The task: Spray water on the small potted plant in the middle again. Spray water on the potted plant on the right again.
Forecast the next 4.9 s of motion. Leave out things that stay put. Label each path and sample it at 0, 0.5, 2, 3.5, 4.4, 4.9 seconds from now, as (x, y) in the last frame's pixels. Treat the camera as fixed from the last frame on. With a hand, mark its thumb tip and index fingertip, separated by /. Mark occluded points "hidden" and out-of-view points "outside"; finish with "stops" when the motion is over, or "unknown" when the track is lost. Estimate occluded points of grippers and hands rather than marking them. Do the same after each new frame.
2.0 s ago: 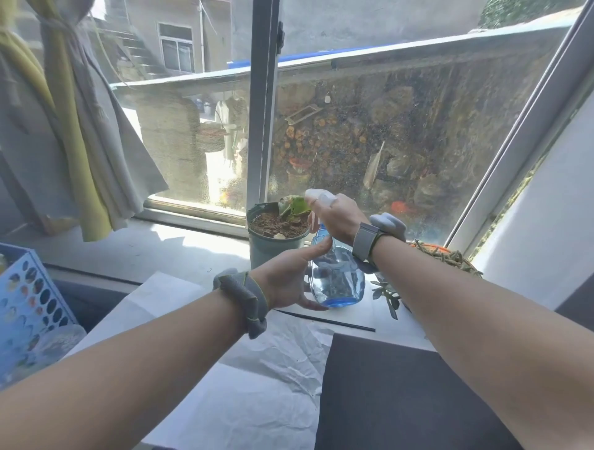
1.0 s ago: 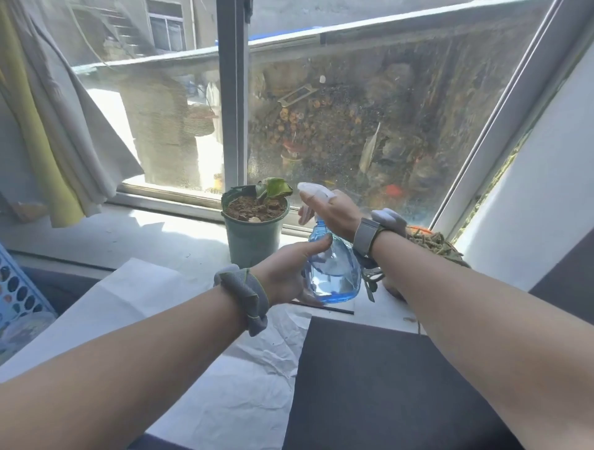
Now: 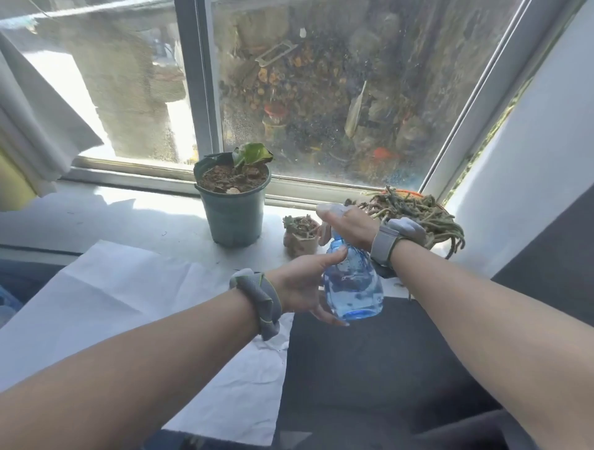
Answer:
blue spray bottle with white nozzle: (350, 276) (343, 277) (328, 282) (337, 278) (444, 257) (463, 257)
left hand: (350, 253)/(358, 270) (341, 252)/(350, 272) (327, 253)/(334, 277) (337, 249)/(344, 272) (460, 226)/(455, 252) (479, 216)/(478, 251)
right hand: (322, 210)/(331, 232) (320, 215)/(328, 232) (308, 217)/(314, 234) (322, 214)/(329, 231) (434, 176)/(424, 184) (456, 185)/(448, 199)

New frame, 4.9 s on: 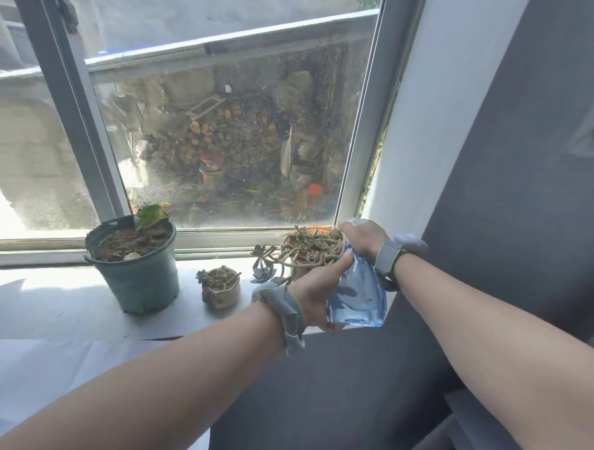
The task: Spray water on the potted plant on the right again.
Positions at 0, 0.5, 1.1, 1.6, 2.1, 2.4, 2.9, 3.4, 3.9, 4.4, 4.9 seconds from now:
blue spray bottle with white nozzle: (356, 286) (351, 286) (356, 304) (371, 315) (375, 300) (368, 290) (360, 286) (353, 306) (353, 313) (341, 308) (343, 310)
left hand: (354, 249)/(363, 279) (348, 254)/(356, 279) (354, 274)/(363, 298) (370, 287)/(374, 311) (374, 270)/(380, 297) (369, 260)/(375, 287) (361, 258)/(366, 281) (348, 277)/(360, 304) (350, 280)/(357, 311) (337, 282)/(347, 308) (340, 280)/(347, 309)
right hand: (342, 221)/(342, 233) (330, 222)/(333, 243) (335, 233)/(335, 250) (353, 247)/(350, 259) (366, 234)/(365, 253) (361, 225)/(359, 245) (348, 213)/(343, 228) (331, 237)/(333, 252) (340, 243)/(340, 254) (319, 240)/(315, 252) (341, 240)/(342, 260)

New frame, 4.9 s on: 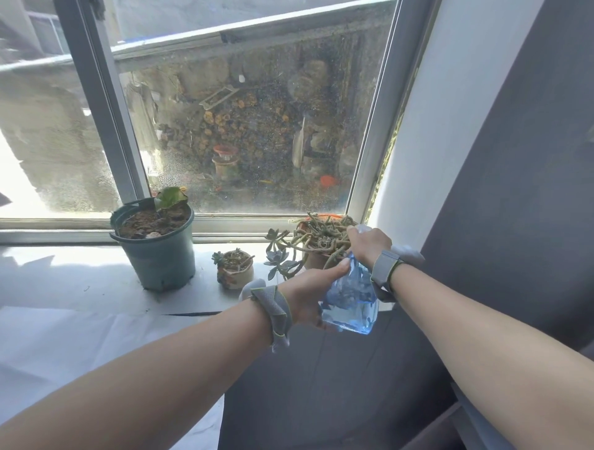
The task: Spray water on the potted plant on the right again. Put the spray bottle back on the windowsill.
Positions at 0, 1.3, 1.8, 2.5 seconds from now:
blue spray bottle with white nozzle: (353, 291) (173, 281) (74, 290) (72, 261)
left hand: (351, 262)/(357, 290) (196, 302)/(170, 277) (103, 305)/(68, 291) (100, 267)/(58, 263)
right hand: (353, 225)/(354, 245) (137, 224)/(148, 241) (84, 290)/(102, 286) (133, 296)/(140, 309)

